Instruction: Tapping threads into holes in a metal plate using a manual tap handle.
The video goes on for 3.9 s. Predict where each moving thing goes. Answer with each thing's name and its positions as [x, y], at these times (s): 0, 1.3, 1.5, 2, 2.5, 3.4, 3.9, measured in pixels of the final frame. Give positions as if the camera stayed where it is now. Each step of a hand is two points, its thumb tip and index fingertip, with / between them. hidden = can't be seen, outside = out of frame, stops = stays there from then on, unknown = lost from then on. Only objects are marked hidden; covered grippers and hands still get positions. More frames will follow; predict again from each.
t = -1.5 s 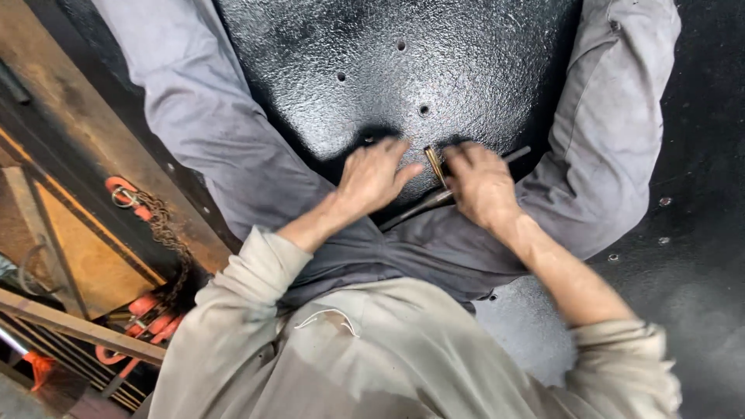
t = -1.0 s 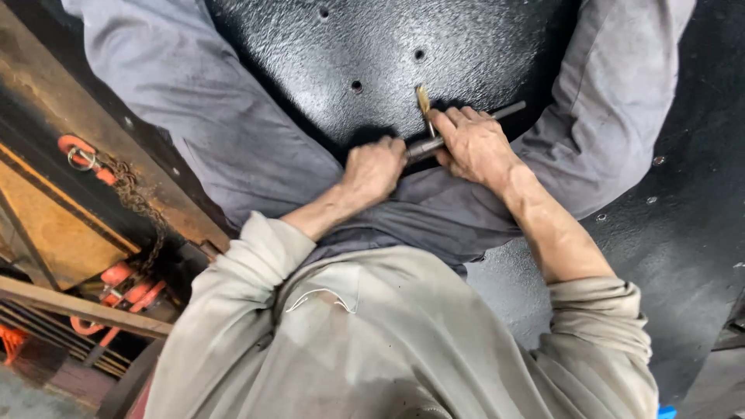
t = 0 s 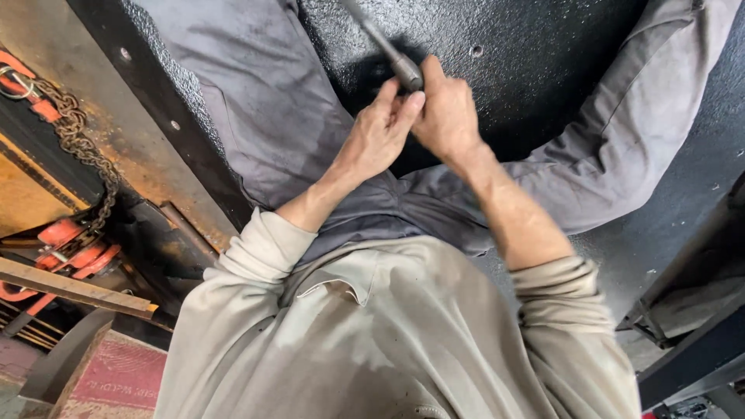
metal tap wrench with gold tap: [412, 79] [426, 69] [421, 72] [410, 95] [438, 82] [419, 97] [434, 86]
left hand: [418, 101]/[408, 78] [381, 12]/[377, 24] outside/[398, 4] [442, 78]/[402, 38] [417, 90]/[440, 52] [443, 81]/[400, 35] [416, 93]/[436, 59]
right hand: [412, 100]/[424, 85] [410, 80]/[430, 75] [403, 72]/[420, 76] [418, 143]/[429, 103] [490, 85]/[494, 84] [420, 155]/[422, 158] [467, 84]/[475, 78]

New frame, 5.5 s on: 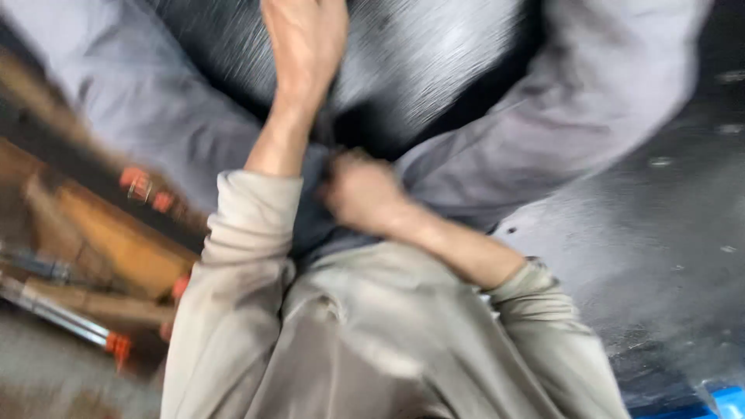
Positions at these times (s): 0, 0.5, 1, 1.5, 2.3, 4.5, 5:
metal tap wrench with gold tap: [324, 99] [324, 94] [327, 77] [318, 80] [326, 69] [343, 86] [320, 75]
right hand: [329, 192]/[339, 174] [351, 74]/[343, 18] [320, 218]/[322, 204] [370, 116]/[388, 90] [360, 139]/[379, 95] [262, 48]/[255, 23] [355, 25]/[394, 22]

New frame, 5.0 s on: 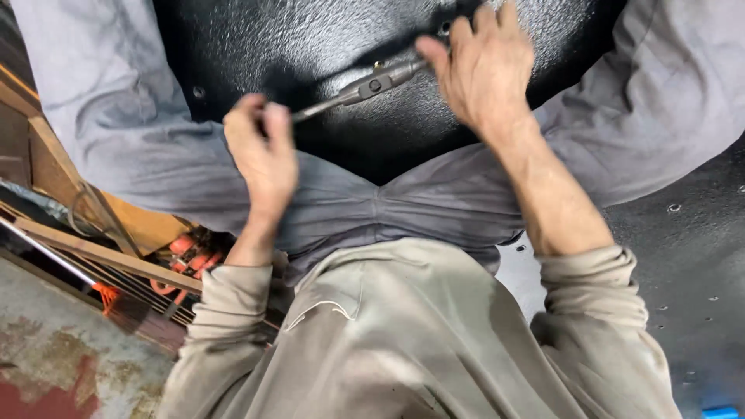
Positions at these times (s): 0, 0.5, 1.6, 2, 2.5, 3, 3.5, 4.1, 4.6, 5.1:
left hand: [285, 111]/[275, 104] [540, 80]/[496, 83] [395, 202]/[401, 189] [293, 89]/[287, 55] [210, 89]/[212, 64] [217, 60]/[220, 46] [264, 79]/[259, 62] [278, 98]/[269, 84] [351, 161]/[359, 150] [345, 119]/[335, 93]
right hand: [423, 44]/[461, 48] [300, 132]/[300, 133] [199, 6]/outside [417, 117]/[426, 121] [362, 162]/[395, 157] [347, 188]/[386, 175] [368, 90]/[391, 47] [387, 131]/[379, 76] [387, 102]/[372, 75] [376, 108]/[416, 34]

